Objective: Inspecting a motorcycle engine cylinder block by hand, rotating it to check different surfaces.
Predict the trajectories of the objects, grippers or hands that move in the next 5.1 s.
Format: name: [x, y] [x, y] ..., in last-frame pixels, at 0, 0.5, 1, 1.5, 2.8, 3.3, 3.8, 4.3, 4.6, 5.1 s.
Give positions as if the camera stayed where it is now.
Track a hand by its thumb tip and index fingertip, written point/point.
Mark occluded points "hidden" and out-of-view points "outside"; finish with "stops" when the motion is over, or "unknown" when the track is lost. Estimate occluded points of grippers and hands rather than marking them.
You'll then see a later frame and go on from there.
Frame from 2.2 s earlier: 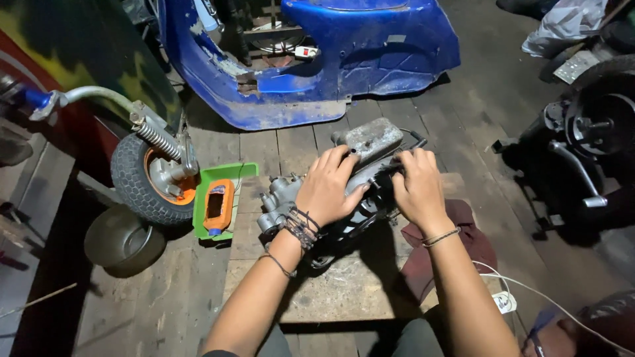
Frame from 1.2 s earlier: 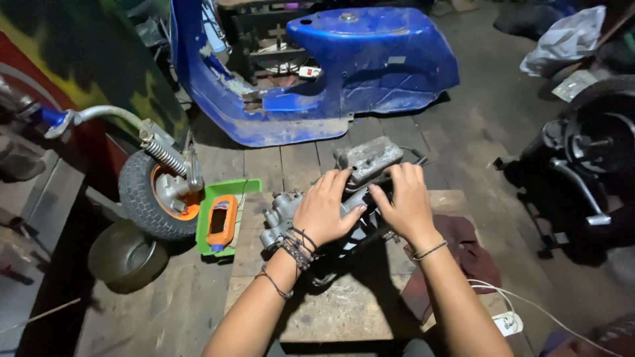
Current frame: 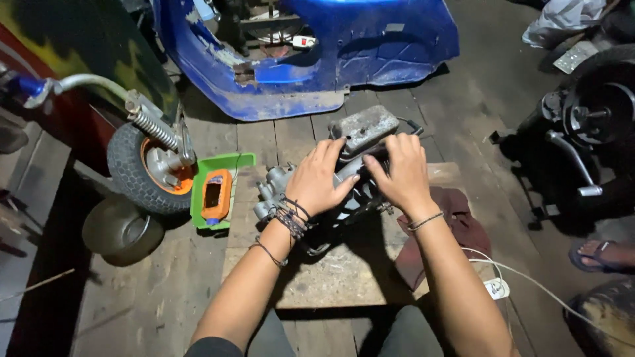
right hand: [364, 160]/[384, 153] [382, 147]/[400, 141] [365, 155]/[383, 146] [364, 154]/[385, 147] [372, 157]/[393, 150] [373, 151]/[389, 142] [355, 164]/[375, 150] [368, 151]/[389, 143] [368, 150]/[388, 141] [364, 159]/[383, 149]

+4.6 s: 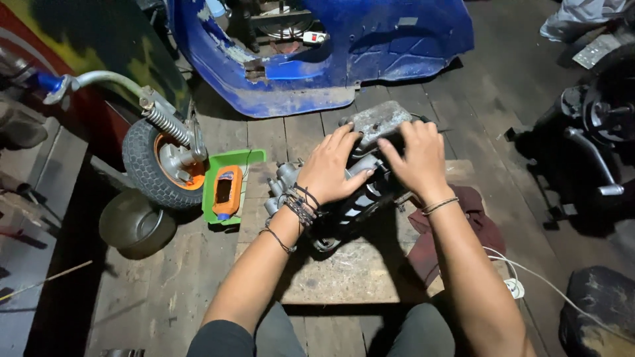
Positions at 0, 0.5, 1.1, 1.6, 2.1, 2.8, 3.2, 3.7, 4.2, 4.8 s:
right hand: [379, 146]/[398, 138] [374, 155]/[393, 146] [376, 158]/[397, 147] [386, 148]/[407, 144] [368, 164]/[385, 146] [372, 162]/[390, 146] [381, 154]/[400, 146] [387, 152]/[407, 144] [384, 155]/[400, 145] [390, 150]/[410, 145]

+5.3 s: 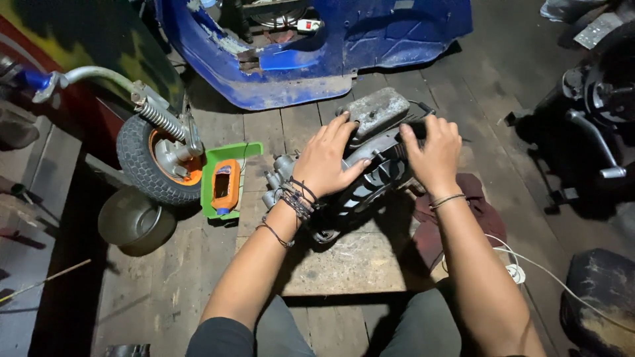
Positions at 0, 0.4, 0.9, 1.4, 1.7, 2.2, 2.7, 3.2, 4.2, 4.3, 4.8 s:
right hand: [400, 130]/[421, 131] [401, 129]/[420, 132] [404, 128]/[422, 131] [388, 134]/[409, 134] [393, 135]/[413, 133] [381, 136]/[403, 133] [390, 131]/[412, 131] [370, 141]/[390, 132] [369, 135]/[388, 129] [381, 130]/[401, 127] [372, 136]/[391, 129]

